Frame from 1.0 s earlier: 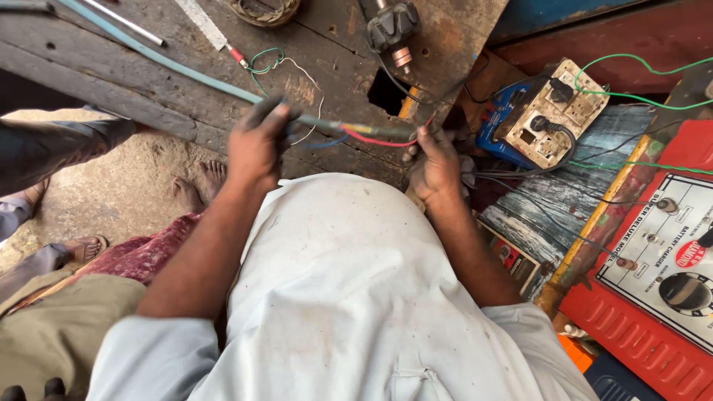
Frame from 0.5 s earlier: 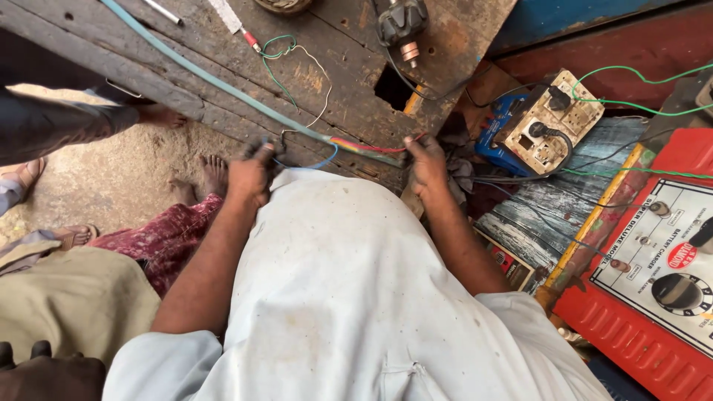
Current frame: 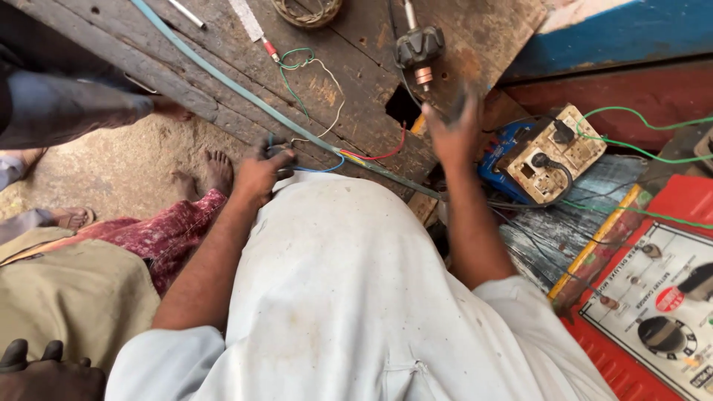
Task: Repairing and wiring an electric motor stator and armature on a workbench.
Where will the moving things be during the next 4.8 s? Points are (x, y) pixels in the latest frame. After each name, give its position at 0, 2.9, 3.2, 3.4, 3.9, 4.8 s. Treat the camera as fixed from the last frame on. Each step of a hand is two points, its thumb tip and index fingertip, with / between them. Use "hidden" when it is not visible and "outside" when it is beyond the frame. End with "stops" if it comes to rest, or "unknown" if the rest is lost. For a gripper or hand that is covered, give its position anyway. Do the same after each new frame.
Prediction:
blue-grey cable with red and blue leads: (245, 95) hidden outside stops
black claw-pole rotor with copper slip rings: (420, 48) (439, 143) (427, 136) (412, 118) (349, 132) (359, 128)
right hand: (422, 109)/(464, 81) (479, 134)/(455, 119) (468, 124)/(441, 118) (449, 100)/(424, 98) (374, 104)/(357, 107) (382, 101)/(360, 105)

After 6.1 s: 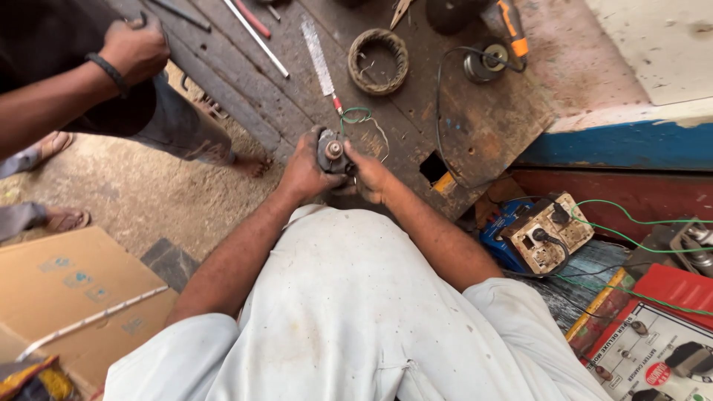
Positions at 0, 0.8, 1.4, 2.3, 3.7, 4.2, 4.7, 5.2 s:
black claw-pole rotor with copper slip rings: (333, 154) (319, 151) (353, 141) (451, 162) (458, 155) (450, 154) stops
left hand: (343, 179)/(317, 125) (329, 175)/(307, 128) (357, 169)/(336, 115) (426, 183)/(451, 140) (423, 183)/(454, 128) (345, 175)/(342, 162) (304, 179)/(301, 176) (257, 101)/(248, 109)
right hand: (348, 142)/(328, 155) (426, 132)/(436, 118) (443, 190)/(440, 179) (441, 189)/(467, 165) (439, 178)/(467, 159) (439, 182)/(469, 164) (431, 218)/(459, 211) (423, 227)/(450, 221)

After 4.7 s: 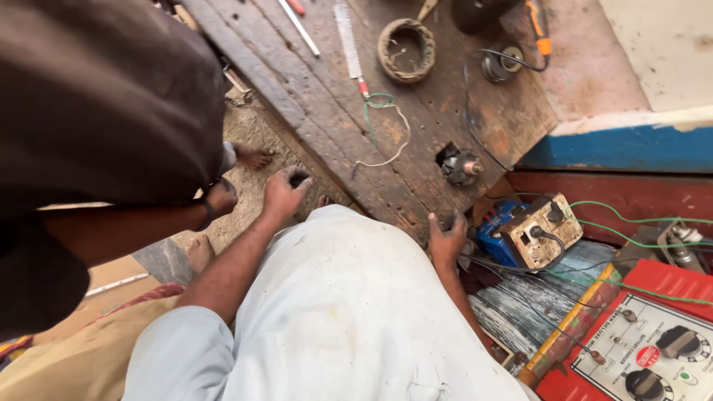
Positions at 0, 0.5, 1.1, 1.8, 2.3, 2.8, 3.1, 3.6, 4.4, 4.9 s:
wooden tool drawer with metal handle: (228, 72) (228, 72) (222, 70) (206, 137) (187, 135) stops
left hand: (310, 180)/(306, 177) (261, 102)/(247, 108) (230, 57)/(235, 63) (216, 161)/(194, 162) (224, 161)/(200, 155) (281, 130)/(265, 123) (276, 128)/(260, 113) (194, 129)/(188, 125) (208, 40)/(198, 36) outside
right hand: (431, 216)/(457, 208) (424, 225)/(449, 218) (434, 237)/(458, 227) (441, 225)/(462, 213) (444, 219)/(462, 210) (447, 221)/(465, 211) (449, 222)/(467, 213) (449, 218)/(461, 209) (430, 193)/(441, 180) (432, 199)/(444, 194)

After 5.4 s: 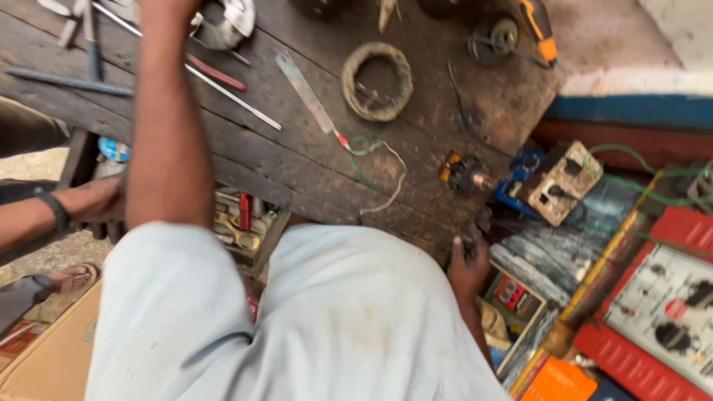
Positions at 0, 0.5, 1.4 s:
right hand: (458, 239)/(471, 229) (445, 228)/(445, 220) (396, 226)/(396, 231)

